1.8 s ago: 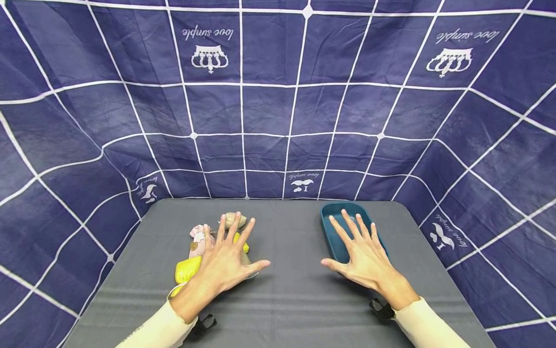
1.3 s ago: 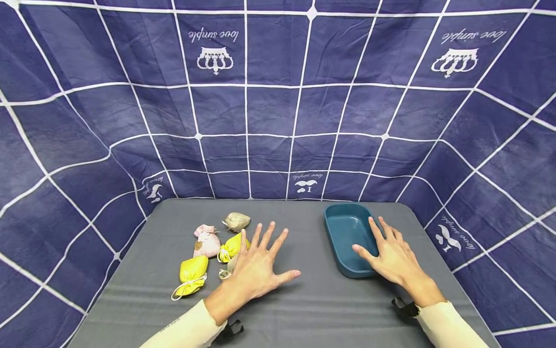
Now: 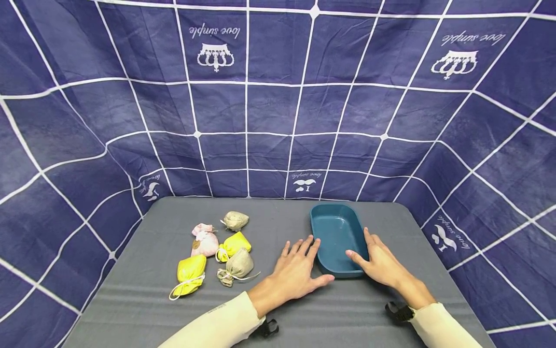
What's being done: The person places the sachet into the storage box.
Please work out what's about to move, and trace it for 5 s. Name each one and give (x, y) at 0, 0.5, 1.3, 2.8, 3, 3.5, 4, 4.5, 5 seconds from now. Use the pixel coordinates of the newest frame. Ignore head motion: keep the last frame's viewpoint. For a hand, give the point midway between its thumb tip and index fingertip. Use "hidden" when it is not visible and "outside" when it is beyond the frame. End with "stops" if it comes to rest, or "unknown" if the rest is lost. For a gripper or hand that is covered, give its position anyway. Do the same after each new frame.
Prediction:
teal storage box: (339, 240) (324, 241) (299, 244) (291, 244) stops
beige sachet: (239, 264) (239, 264) (239, 264) (239, 264) (240, 263) (247, 260) (252, 255) (253, 253) (250, 247)
left hand: (324, 261) (306, 259) (278, 265) (236, 269) (236, 271) (244, 265) (250, 262) (254, 259) (245, 251)
right hand: (356, 243) (341, 246) (315, 255) (305, 255) stops

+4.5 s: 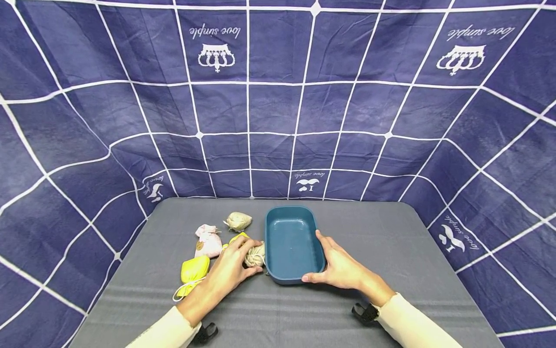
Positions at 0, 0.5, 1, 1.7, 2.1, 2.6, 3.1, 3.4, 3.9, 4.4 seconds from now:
beige sachet: (255, 255) (251, 248) (254, 231) (282, 214) (285, 211) (283, 216) (281, 220) stops
left hand: (257, 260) (248, 252) (247, 234) (275, 212) (279, 210) (279, 212) (277, 215) (273, 212) (267, 216) (253, 230)

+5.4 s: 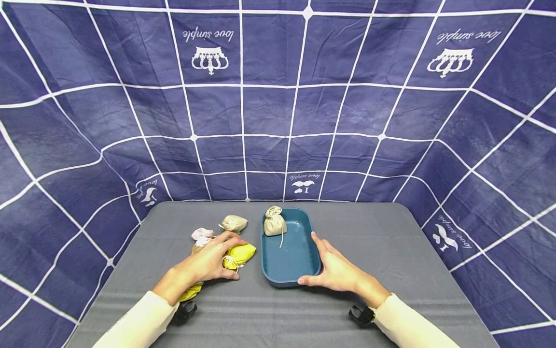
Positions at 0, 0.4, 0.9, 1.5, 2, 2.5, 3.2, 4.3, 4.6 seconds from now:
yellow sachet: (240, 255) (243, 255) (246, 245) (246, 243) (246, 242) (246, 243) (246, 242) (251, 227) (258, 221)
left hand: (238, 263) (238, 263) (244, 245) (244, 245) (243, 243) (242, 245) (244, 244) (249, 227) (256, 220)

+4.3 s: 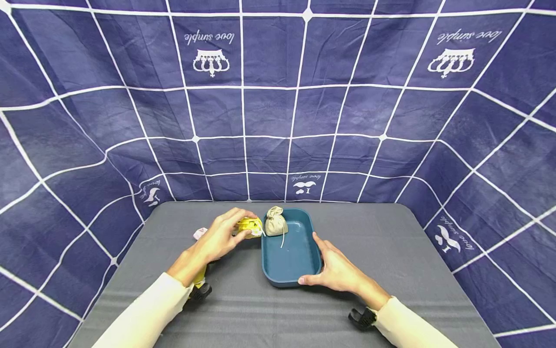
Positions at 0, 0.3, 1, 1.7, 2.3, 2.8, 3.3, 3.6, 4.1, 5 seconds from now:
yellow sachet: (251, 227) (258, 221) (278, 226) (278, 232) (278, 238) stops
pink sachet: (200, 234) (200, 234) (200, 234) (200, 234) (200, 234) (200, 234) (200, 234) (200, 234) (200, 234) (210, 247)
left hand: (249, 227) (256, 221) (280, 226) (280, 231) (274, 232) (264, 228) (236, 226) (219, 229) (207, 237) (207, 245)

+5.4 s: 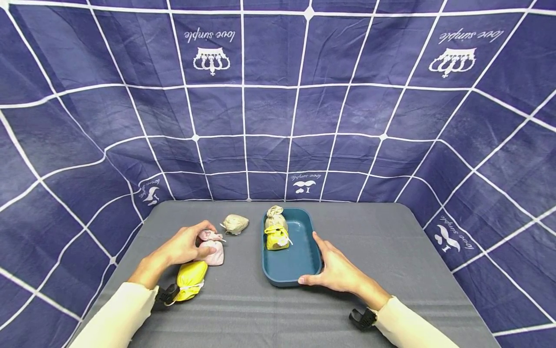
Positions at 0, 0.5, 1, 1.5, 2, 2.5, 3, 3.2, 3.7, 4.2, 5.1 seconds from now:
pink sachet: (212, 247) (212, 248) (217, 241) (231, 235) (249, 233) (267, 235) (278, 240) (280, 243) (281, 250) stops
left hand: (210, 245) (210, 249) (215, 240) (228, 230) (248, 229) (266, 233) (278, 238) (279, 243) (276, 251) (275, 253) (271, 250)

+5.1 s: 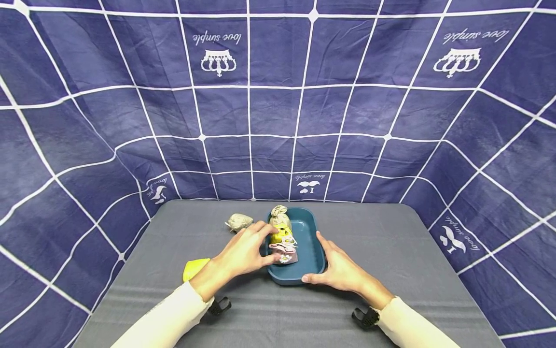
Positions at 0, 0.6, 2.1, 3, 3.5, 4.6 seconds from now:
yellow sachet: (194, 269) (194, 269) (200, 276) (204, 263) (215, 258) (256, 250)
left hand: (275, 248) (243, 252) (200, 282) (206, 267) (215, 260) (251, 252)

